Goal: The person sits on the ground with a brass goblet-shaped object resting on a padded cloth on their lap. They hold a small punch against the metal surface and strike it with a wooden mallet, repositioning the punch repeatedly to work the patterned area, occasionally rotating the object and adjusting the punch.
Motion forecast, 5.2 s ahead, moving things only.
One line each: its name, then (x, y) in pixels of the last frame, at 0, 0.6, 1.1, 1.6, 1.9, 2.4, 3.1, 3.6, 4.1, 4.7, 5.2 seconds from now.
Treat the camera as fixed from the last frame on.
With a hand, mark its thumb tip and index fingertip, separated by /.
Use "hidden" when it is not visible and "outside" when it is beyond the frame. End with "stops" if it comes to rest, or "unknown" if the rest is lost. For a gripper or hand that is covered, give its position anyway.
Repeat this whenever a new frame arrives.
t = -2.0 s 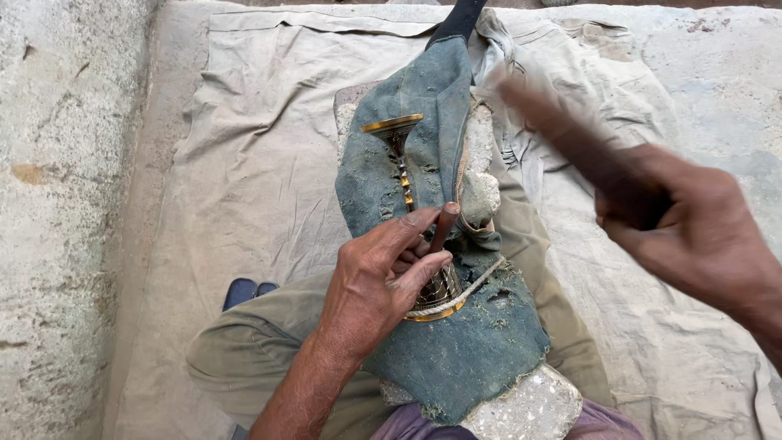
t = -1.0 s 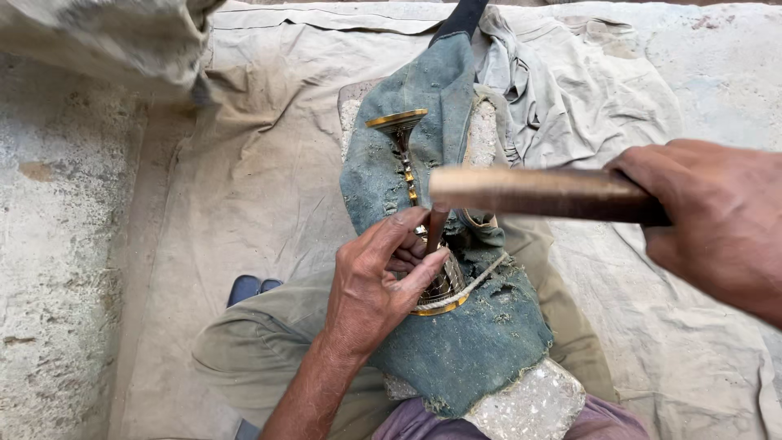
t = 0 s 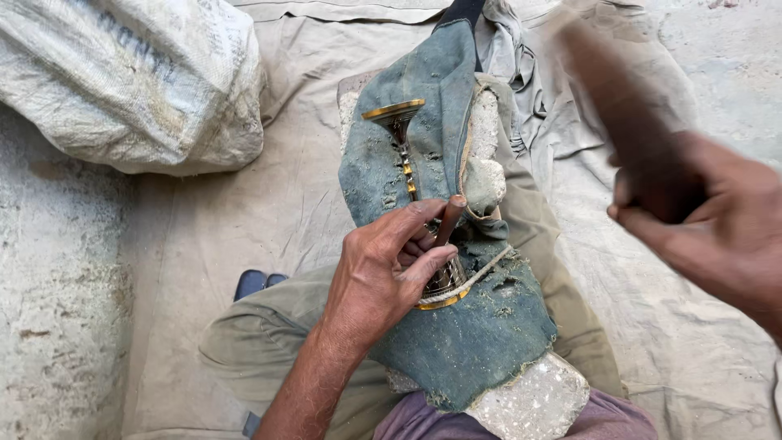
dark wooden mallet stick: (629, 128) (569, 277) (566, 286) (536, 210) (478, 199) (497, 205) (508, 198) (488, 195) (464, 167) (519, 196) (472, 187)
small rusty metal punch: (447, 224) (369, 262) (392, 260) (390, 265) (394, 258) (398, 257) (398, 256) (398, 250) (403, 249) (409, 250) (418, 247)
left hand: (454, 256)/(445, 202) (391, 278)/(369, 247) (418, 270)/(397, 254) (421, 264)/(387, 249) (422, 260)/(384, 240) (422, 258)/(396, 244) (421, 259)/(385, 229) (423, 261)/(392, 231) (425, 262)/(392, 225) (433, 262)/(404, 224) (437, 264)/(414, 234)
right hand: (626, 204)/(626, 163) (553, 307)/(549, 276) (547, 309)/(543, 279) (595, 260)/(573, 199) (618, 198)/(575, 151) (594, 198)/(566, 158) (582, 191)/(560, 168) (565, 191)/(541, 170) (585, 193)/(569, 155) (595, 200)/(561, 172) (578, 205)/(550, 159)

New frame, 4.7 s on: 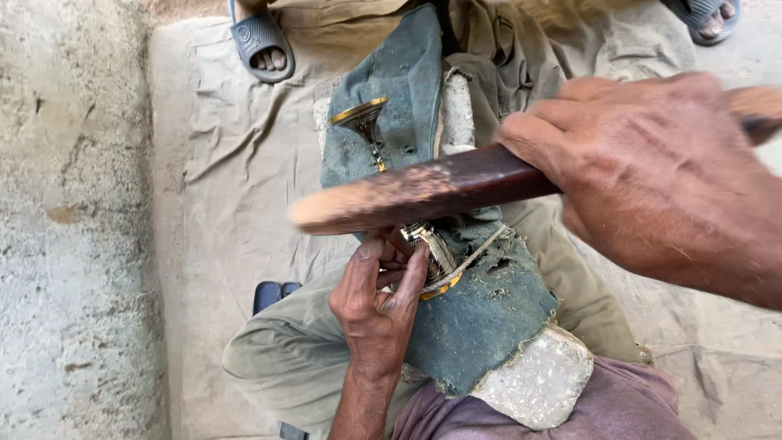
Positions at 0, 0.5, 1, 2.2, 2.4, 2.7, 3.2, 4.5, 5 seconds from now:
dark wooden mallet stick: (495, 175) (445, 173) (428, 131) (421, 162) (430, 176) (327, 74) (474, 190) (631, 192) (566, 190)
small rusty metal punch: (398, 243) (406, 239) (412, 238) (385, 256) (385, 255) (386, 250) (370, 250) (426, 230) (432, 226)
left hand: (424, 251)/(388, 219) (428, 253)/(400, 227) (433, 251)/(407, 215) (415, 251)/(396, 252) (417, 249)/(394, 251) (417, 242)/(396, 249) (385, 266)/(369, 242) (439, 255)/(425, 207) (444, 252)/(430, 205)
right hand: (571, 167)/(533, 144) (553, 175)/(516, 133) (558, 177)/(531, 141) (577, 154)/(527, 107) (588, 152)/(548, 118) (487, 143)/(474, 97) (532, 240)/(521, 216) (590, 288)/(594, 248) (585, 262)/(596, 210)

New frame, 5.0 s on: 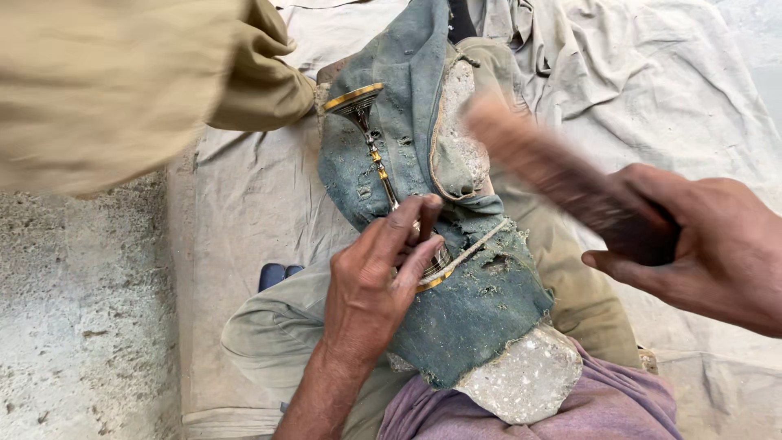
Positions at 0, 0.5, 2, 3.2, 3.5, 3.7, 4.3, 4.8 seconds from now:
dark wooden mallet stick: (574, 186) (563, 205) (591, 236) (610, 252) (689, 235) (652, 251) (764, 255) outside
small rusty metal punch: (428, 219) (436, 220) (454, 228) (467, 232) (469, 233) (469, 235) (469, 238) (475, 235)
left hand: (439, 246)/(426, 197) (444, 248)/(431, 196) (451, 256)/(455, 200) (452, 265)/(470, 207) (454, 264)/(476, 206) (453, 267)/(479, 212) (454, 269)/(486, 216) (455, 267)/(494, 218)
right hand: (589, 263)/(605, 209) (614, 254)/(625, 213) (613, 276)/(631, 252) (621, 299)/(650, 283) (625, 301)/(649, 274) (627, 305)/(658, 286) (615, 309)/(637, 278) (628, 288)/(657, 265)

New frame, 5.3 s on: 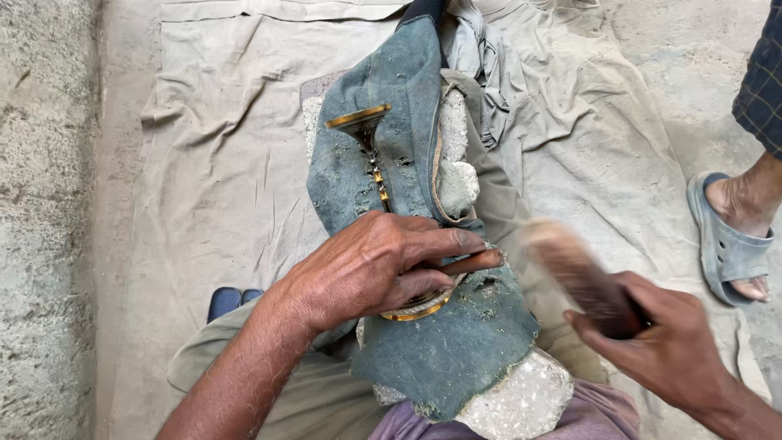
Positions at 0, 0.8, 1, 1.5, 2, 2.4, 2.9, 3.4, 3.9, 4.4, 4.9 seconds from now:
dark wooden mallet stick: (586, 284) (564, 271) (665, 242) (692, 173) (615, 183) (604, 194) (467, 164) (425, 171) (365, 154) (373, 141) (344, 125)
small rusty metal punch: (470, 263) (467, 262) (446, 246) (438, 240) (446, 232) (376, 224) (347, 269) (355, 269) (353, 260) (355, 255) (355, 250)
left hand: (451, 293)/(489, 248) (448, 288)/(481, 250) (444, 276)/(454, 227) (441, 271)/(443, 223) (441, 267)/(444, 210) (401, 255)/(380, 202) (382, 266)/(362, 266) (391, 269)/(363, 260) (389, 264)/(356, 248) (388, 260)/(362, 245) (387, 257)/(360, 239)
right hand: (576, 317)/(597, 298) (563, 310)/(579, 293) (597, 278)/(608, 250) (597, 249)/(605, 214) (599, 242)/(602, 210) (579, 254)/(579, 215) (554, 162)/(522, 128) (511, 149)/(499, 131) (484, 140)/(443, 104) (493, 134)/(474, 120) (490, 130)/(463, 109)

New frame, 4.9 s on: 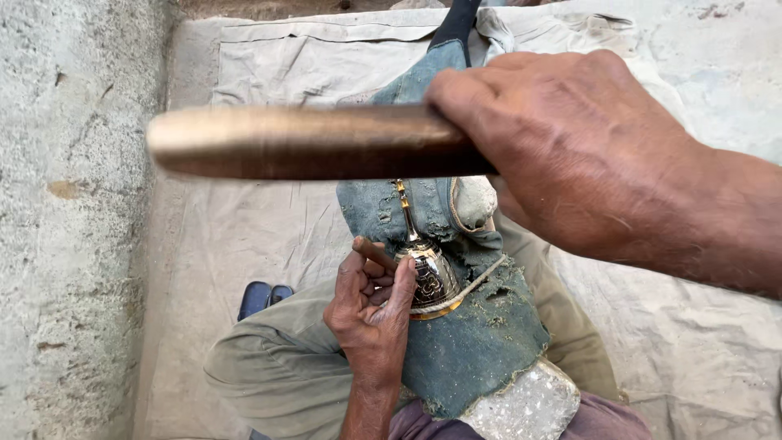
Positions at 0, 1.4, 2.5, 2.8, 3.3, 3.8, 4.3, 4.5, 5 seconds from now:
dark wooden mallet stick: (373, 142) (452, 152) (432, 93) (411, 152) (348, 166) (468, 163) (483, 239) (464, 229) (698, 402)
small rusty metal punch: (378, 255) (383, 251) (376, 269) (351, 275) (369, 271) (353, 279) (381, 274) (397, 280) (349, 266)
left hand: (408, 264)/(383, 246) (410, 264)/(378, 235) (410, 267)/(386, 268) (390, 271)/(365, 265) (406, 271)/(385, 272) (386, 274)/(360, 264) (393, 289)/(380, 259) (406, 292)/(394, 267) (377, 276)/(364, 255)
right hand: (507, 150)/(482, 130) (522, 146)/(494, 126) (453, 150)/(438, 113) (520, 141)/(478, 98) (495, 162)/(459, 121) (557, 155)/(545, 145) (513, 315)/(471, 264) (498, 303)/(458, 262) (624, 366)/(606, 321)

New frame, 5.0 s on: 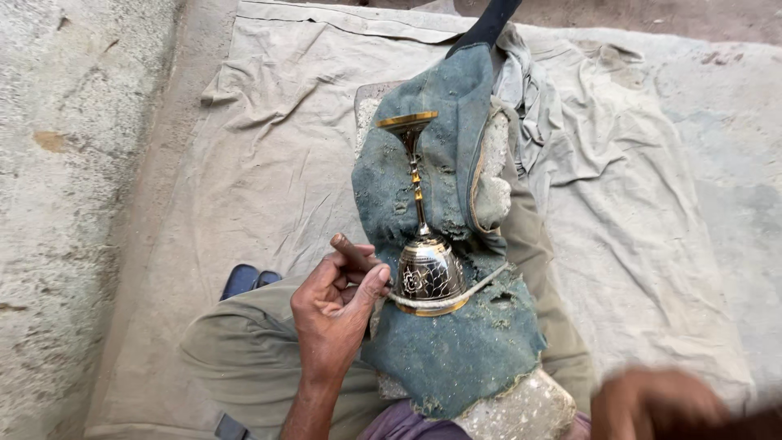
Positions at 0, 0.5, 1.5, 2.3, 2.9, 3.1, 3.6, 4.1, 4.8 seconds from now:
dark wooden mallet stick: (696, 425) (696, 379) (696, 298) (647, 224) (553, 222) (527, 224) (523, 222) (527, 224) (554, 200)
small rusty metal punch: (356, 257) (449, 342) (385, 285) (426, 265) (420, 278) (420, 277) (425, 276) (422, 272) (431, 270)
left hand: (383, 270)/(372, 248) (431, 345)/(439, 309) (405, 300)/(395, 271) (445, 285)/(427, 237) (438, 292)/(412, 255) (439, 295)/(412, 256) (443, 295)/(417, 259) (440, 292)/(415, 254) (444, 291)/(425, 255)
right hand: (625, 384)/(610, 338) (652, 375)/(616, 333) (702, 344)/(646, 317) (615, 327)/(620, 272) (628, 252)/(599, 203) (615, 239)/(577, 194) (630, 238)/(580, 206) (600, 238)/(567, 193) (613, 232)/(597, 204)

